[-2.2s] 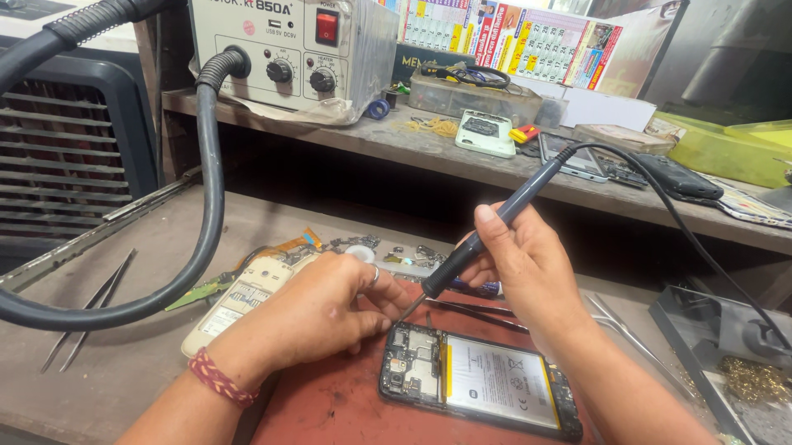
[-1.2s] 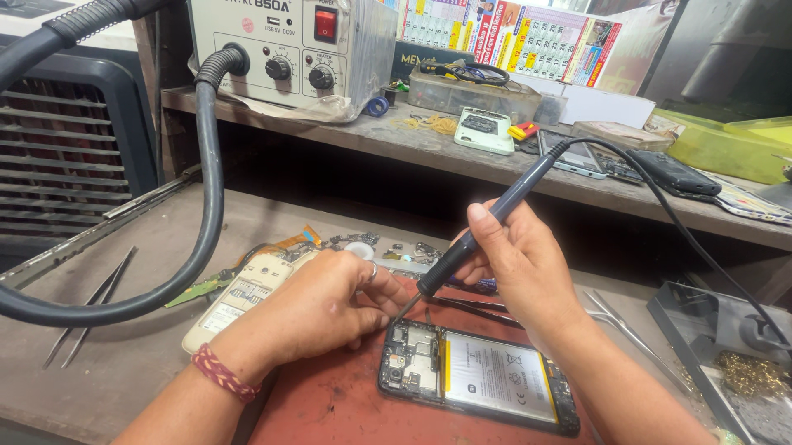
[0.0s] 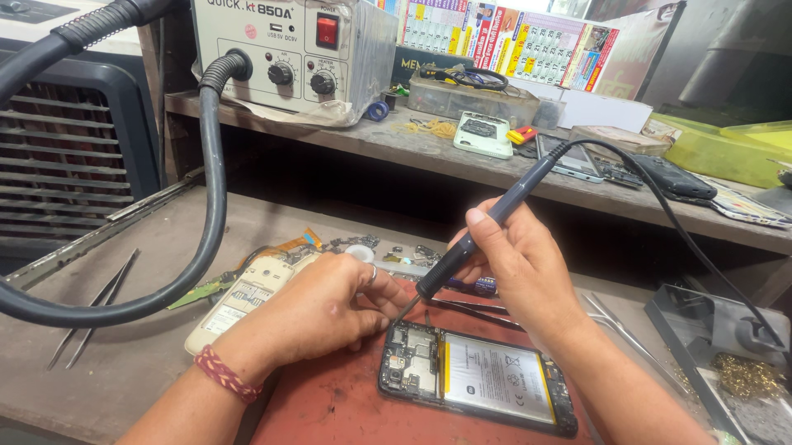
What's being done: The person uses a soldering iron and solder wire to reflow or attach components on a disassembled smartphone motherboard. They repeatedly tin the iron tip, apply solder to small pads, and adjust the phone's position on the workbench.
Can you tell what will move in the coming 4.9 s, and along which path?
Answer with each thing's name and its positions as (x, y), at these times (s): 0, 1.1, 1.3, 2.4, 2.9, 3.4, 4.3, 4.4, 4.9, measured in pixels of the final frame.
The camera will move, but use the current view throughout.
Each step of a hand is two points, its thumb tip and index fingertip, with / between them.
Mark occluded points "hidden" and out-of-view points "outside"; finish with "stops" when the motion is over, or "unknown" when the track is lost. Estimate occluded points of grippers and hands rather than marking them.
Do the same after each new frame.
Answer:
dark blue soldering iron: (486, 227) (486, 230) (486, 230) (514, 244) (534, 262) (515, 275) stops
left hand: (390, 319)/(417, 301) (379, 324)/(415, 298) (385, 323)/(416, 298) (371, 342)/(408, 326) (385, 339)/(405, 327) (378, 338)/(402, 318) (382, 342)/(408, 320) stops
right hand: (477, 214)/(468, 225) (476, 217)/(468, 223) (477, 217)/(470, 221) (526, 214)/(505, 233) (511, 258)/(522, 245) (497, 258)/(505, 262) (488, 268)/(503, 274) stops

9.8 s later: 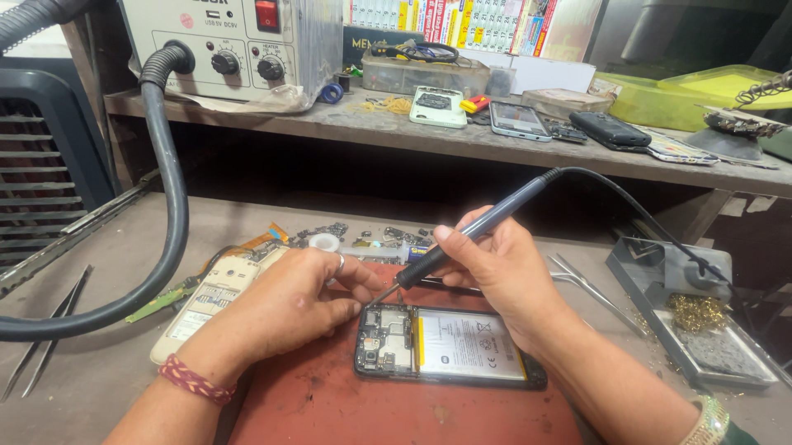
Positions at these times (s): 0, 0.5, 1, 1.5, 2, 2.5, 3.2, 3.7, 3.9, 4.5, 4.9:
left hand: (357, 309)/(383, 285) (342, 302)/(382, 287) (370, 328)/(371, 310) (373, 334)/(372, 312) (374, 332)/(375, 318) (373, 337)/(373, 312) (376, 335)/(375, 315) (368, 336)/(375, 313) (365, 333)/(372, 314) (367, 338)/(370, 309) (363, 337)/(365, 313)

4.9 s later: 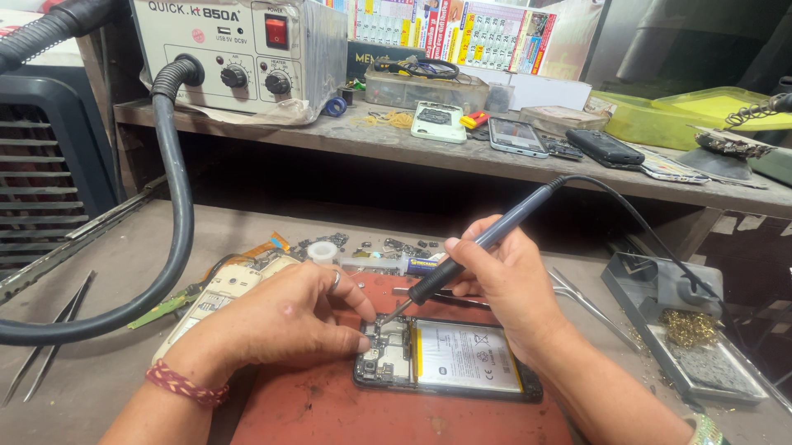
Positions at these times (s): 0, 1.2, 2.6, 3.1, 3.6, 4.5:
right hand: (452, 242)/(466, 245) (446, 250)/(461, 251) stops

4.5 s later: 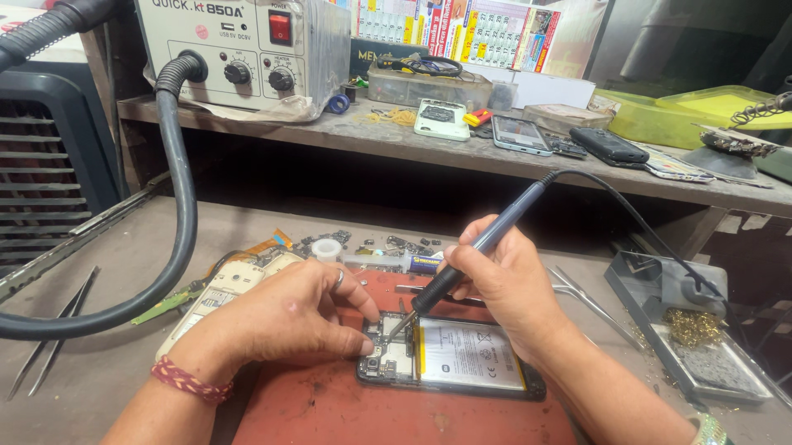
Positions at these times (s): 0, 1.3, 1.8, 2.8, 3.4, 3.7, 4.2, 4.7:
dark blue soldering iron: (475, 251) (472, 253) (463, 258) (459, 262) stops
right hand: (450, 251)/(463, 247) (448, 252)/(459, 245) (439, 259)/(449, 249) (436, 261)/(445, 251) (431, 267)/(440, 254) stops

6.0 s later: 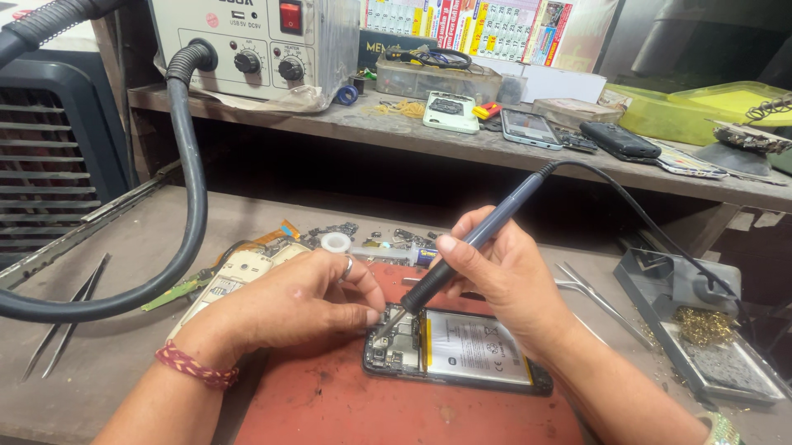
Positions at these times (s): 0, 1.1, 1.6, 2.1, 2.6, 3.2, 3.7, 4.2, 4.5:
left hand: (372, 322)/(377, 321) (378, 343)/(381, 321) (374, 345)/(383, 322) (379, 342)/(381, 318) (372, 339)/(378, 325) (371, 368)/(380, 323) (370, 370)/(381, 326) (381, 351)/(384, 323) (365, 353)/(382, 320)

